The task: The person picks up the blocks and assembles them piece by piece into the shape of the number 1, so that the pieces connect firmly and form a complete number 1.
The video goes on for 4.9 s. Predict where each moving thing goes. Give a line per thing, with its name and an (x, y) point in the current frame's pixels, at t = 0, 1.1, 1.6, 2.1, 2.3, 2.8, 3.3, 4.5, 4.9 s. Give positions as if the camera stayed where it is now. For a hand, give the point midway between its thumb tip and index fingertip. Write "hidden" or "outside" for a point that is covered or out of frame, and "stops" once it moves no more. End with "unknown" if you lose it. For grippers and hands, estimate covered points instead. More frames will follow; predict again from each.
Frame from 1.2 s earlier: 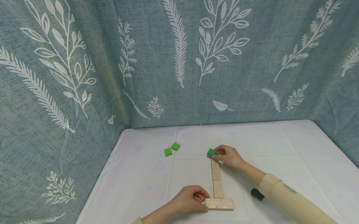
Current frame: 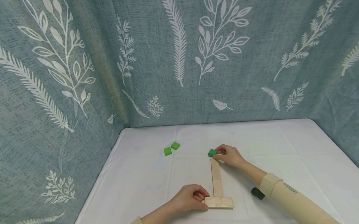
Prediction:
left hand: (200, 199) (200, 200) (200, 199) (196, 185) (191, 176) (178, 157) (167, 150) (162, 148) (162, 149)

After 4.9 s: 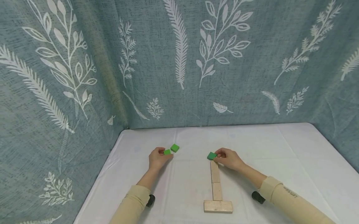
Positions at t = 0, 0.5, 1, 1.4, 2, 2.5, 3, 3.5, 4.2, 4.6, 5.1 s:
light green square block: (167, 152) (167, 152) (166, 152) (167, 152) (171, 152) (176, 153) (183, 155) (192, 156) (201, 158) (203, 159) (203, 160)
left hand: (162, 151) (162, 151) (162, 151) (162, 150) (165, 150) (169, 151) (177, 153) (186, 154) (194, 156) (197, 158) (197, 158)

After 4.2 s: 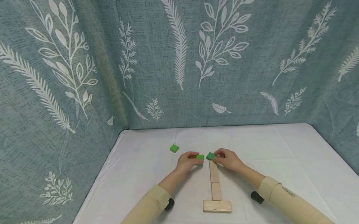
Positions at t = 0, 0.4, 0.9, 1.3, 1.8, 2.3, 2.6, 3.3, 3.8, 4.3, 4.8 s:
left hand: (194, 156) (196, 158) (197, 158) (197, 157) (198, 157) (198, 157) (197, 156) (192, 150) (184, 146) (176, 145) (170, 144)

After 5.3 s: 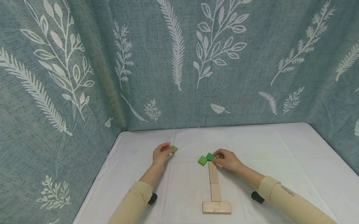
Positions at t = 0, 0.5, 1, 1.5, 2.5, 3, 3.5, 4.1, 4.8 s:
light green square block: (174, 149) (174, 149) (173, 149) (174, 149) (174, 148) (175, 148) (178, 150) (184, 154) (190, 159)
left hand: (166, 145) (165, 146) (167, 148) (167, 148) (167, 147) (168, 148) (171, 149) (177, 153) (183, 158)

